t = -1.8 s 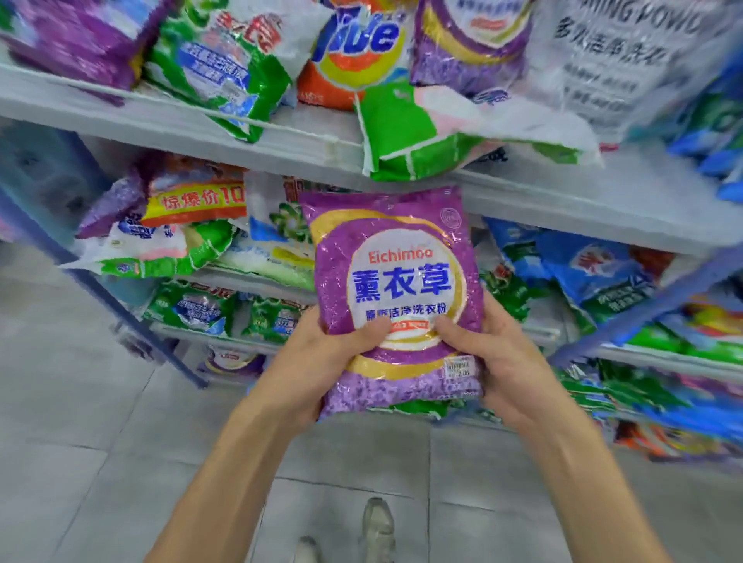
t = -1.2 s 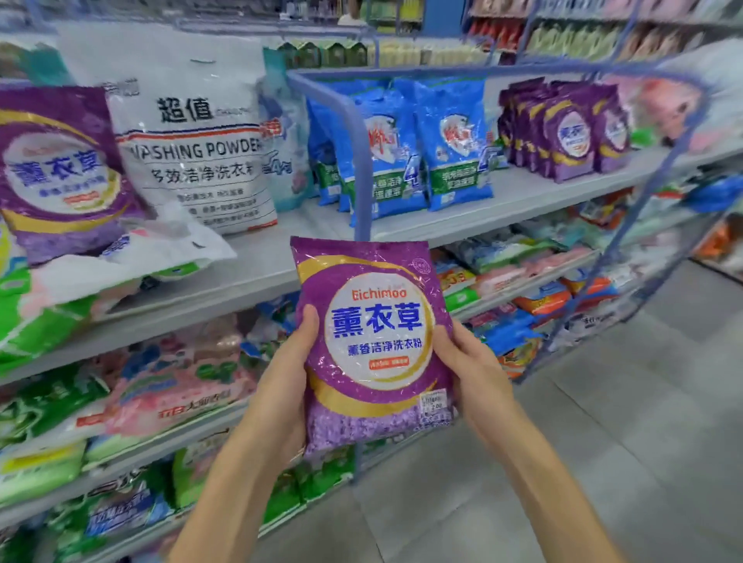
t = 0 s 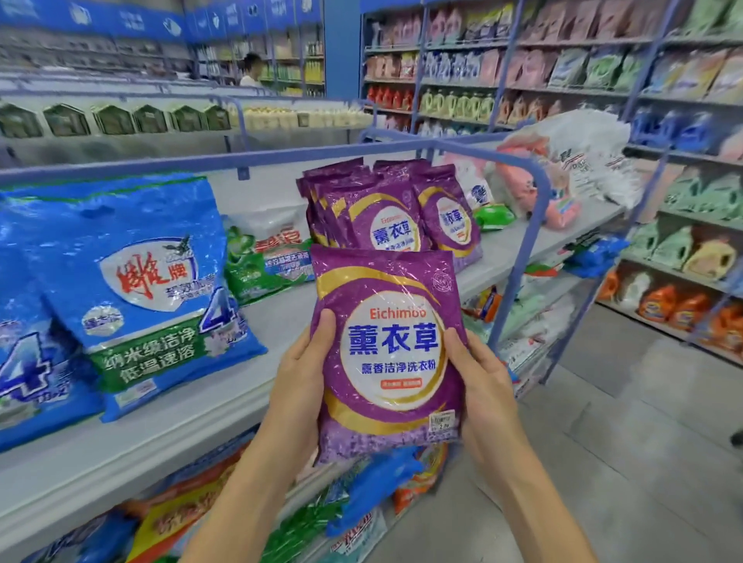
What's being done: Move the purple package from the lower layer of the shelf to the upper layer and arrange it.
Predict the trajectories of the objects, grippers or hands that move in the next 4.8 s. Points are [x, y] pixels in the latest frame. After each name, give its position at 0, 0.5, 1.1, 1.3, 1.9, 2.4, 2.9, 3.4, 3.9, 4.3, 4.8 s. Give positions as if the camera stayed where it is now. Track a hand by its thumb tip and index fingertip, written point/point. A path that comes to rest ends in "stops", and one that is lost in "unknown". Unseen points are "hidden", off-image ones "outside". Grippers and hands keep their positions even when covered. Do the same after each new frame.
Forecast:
purple lavender detergent bag: [388, 352] [429, 259] [414, 249] [415, 247] [406, 244] [401, 248] stops
left hand: [337, 314]/[356, 314] [395, 235]/[406, 238] [384, 239]/[366, 231] [433, 275]/[399, 267] [422, 296]/[397, 271] [407, 315]/[375, 296] outside unknown
right hand: [443, 337]/[431, 327] [462, 242]/[449, 239] [437, 245]/[435, 228] [446, 291]/[441, 261] [434, 279]/[433, 254] [444, 301]/[440, 272] [356, 499]/[329, 440] outside unknown

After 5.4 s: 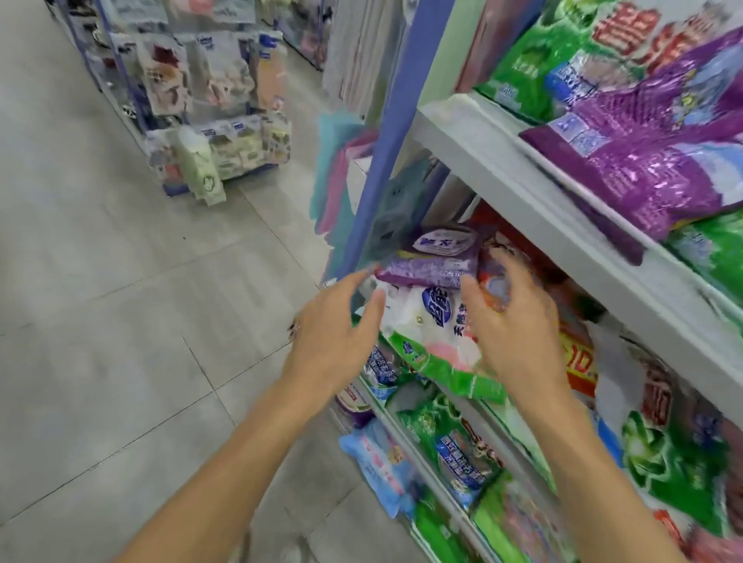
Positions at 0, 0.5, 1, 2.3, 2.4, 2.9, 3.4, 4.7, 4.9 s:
left hand: [383, 288]/[376, 268] [414, 253]/[401, 269] [416, 283]/[394, 249] unknown
right hand: [468, 277]/[492, 251] [430, 240]/[464, 257] [441, 277]/[453, 256] unknown

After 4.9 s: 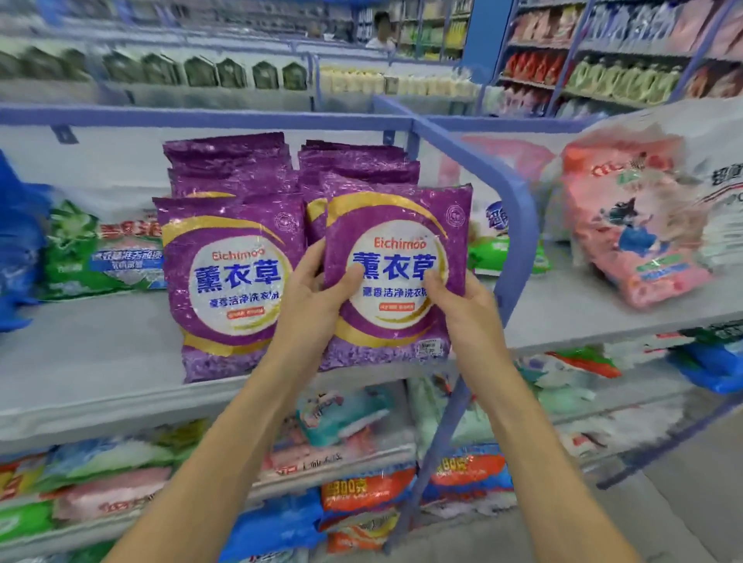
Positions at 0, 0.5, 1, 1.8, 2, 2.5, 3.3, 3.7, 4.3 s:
purple lavender detergent bag: [233, 286] [233, 286] [233, 286] [233, 286] [233, 286] [229, 288] [251, 273] stops
purple lavender detergent bag: [392, 274] [385, 270] [375, 267] [372, 257] [374, 261] [380, 264] [380, 264] [380, 264] hidden
left hand: [364, 268]/[355, 241] [361, 257]/[329, 234] [378, 341]/[349, 295] [362, 325]/[323, 275] [316, 325]/[288, 288] [235, 367]/[201, 314] [235, 345]/[210, 292] [165, 424]/[123, 375] outside
right hand: [425, 274]/[419, 263] [422, 260]/[426, 247] [380, 333]/[414, 271] [381, 321]/[408, 275] [383, 318]/[419, 265] [246, 340]/[290, 274] [260, 339]/[289, 301] [269, 394]/[276, 337] outside

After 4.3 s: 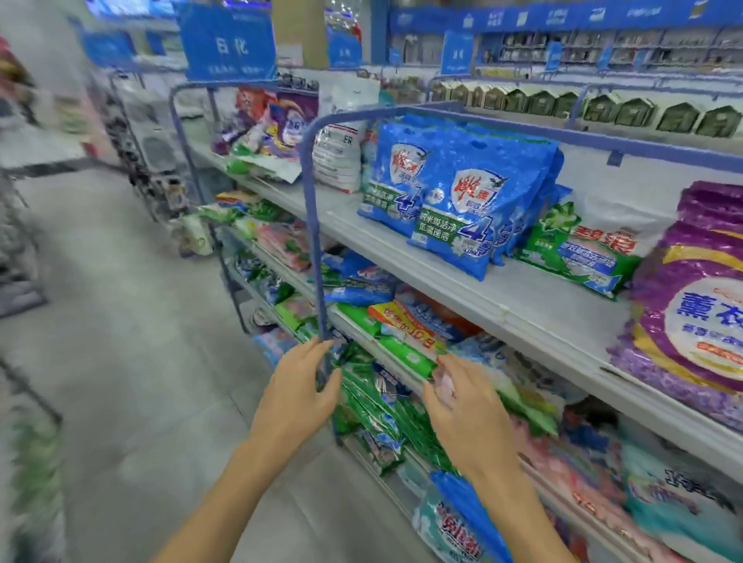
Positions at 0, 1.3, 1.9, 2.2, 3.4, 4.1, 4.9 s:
purple lavender detergent bag: hidden [293, 127] [293, 127] [294, 126] [261, 155] [296, 253] [579, 409]
left hand: [340, 372]/[331, 340] [210, 180]/[208, 166] [255, 134]/[255, 128] [274, 140]/[274, 136] [231, 164]/[250, 160] [281, 216]/[293, 240] [552, 331]/[584, 361]
right hand: [425, 380]/[441, 352] [246, 171]/[264, 164] [275, 139]/[287, 131] [288, 148]/[301, 139] [265, 147]/[271, 147] [289, 251]/[317, 253] [582, 449]/[608, 457]

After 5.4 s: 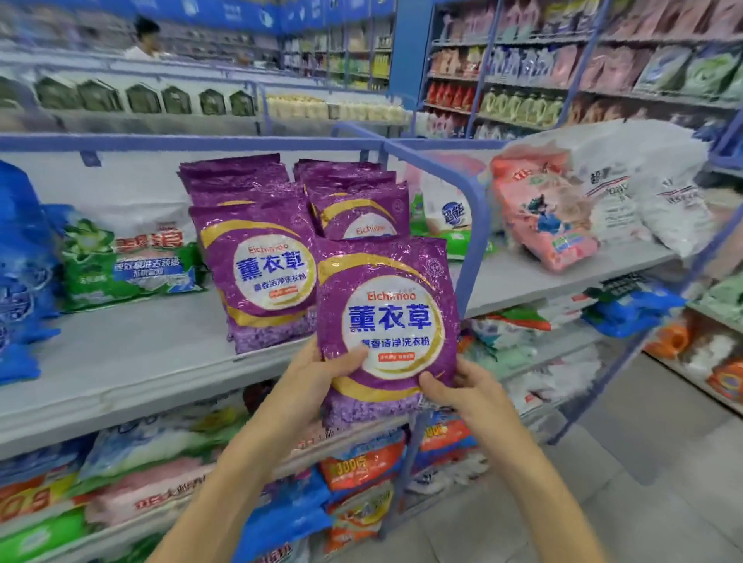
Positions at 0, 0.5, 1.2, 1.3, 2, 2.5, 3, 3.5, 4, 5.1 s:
purple lavender detergent bag: [387, 327] [381, 241] [382, 273] [381, 269] [376, 262] [376, 261] [381, 261] [371, 266] stops
left hand: [374, 355]/[371, 330] [377, 311]/[359, 282] [382, 323]/[362, 309] [390, 304]/[366, 297] [375, 271]/[363, 296] [337, 248]/[344, 280] [384, 313]/[340, 285] [331, 438]/[292, 413] outside unknown
right hand: [420, 382]/[415, 363] [409, 275]/[408, 258] [403, 310]/[414, 290] [400, 311]/[408, 288] [399, 295]/[405, 274] [415, 254]/[407, 273] [414, 304]/[429, 264] [409, 386]/[393, 355] outside/[152, 530] unknown

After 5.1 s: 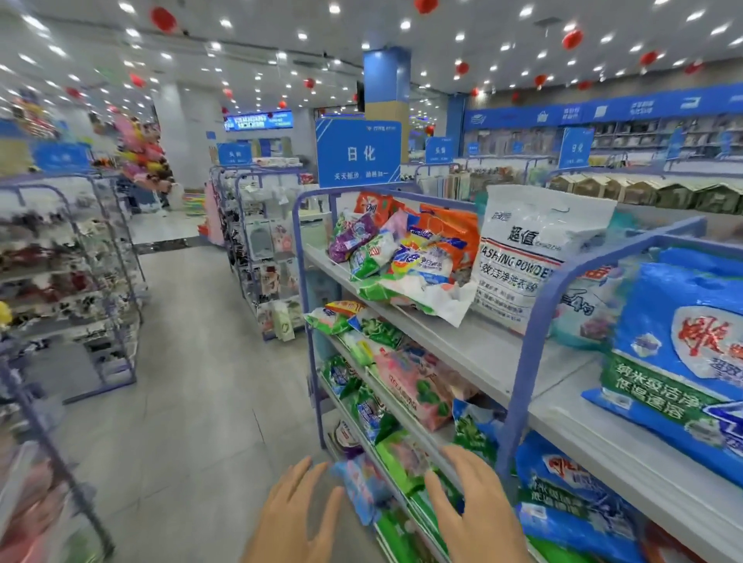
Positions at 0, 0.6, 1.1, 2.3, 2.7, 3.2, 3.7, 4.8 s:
purple lavender detergent bag: [352, 238] [352, 238] [352, 238] [347, 238] [343, 229] [334, 230] [313, 273] outside
left hand: [343, 480]/[335, 496] [255, 333]/[255, 332] [268, 274]/[275, 272] [340, 231]/[338, 235] [331, 220]/[330, 226] [300, 232]/[330, 234] [276, 283]/[295, 275] outside
right hand: [427, 461]/[440, 430] [307, 323]/[317, 313] [307, 272]/[319, 267] [330, 242]/[345, 240] [327, 233]/[341, 234] [316, 243]/[320, 233] [286, 287]/[289, 277] outside

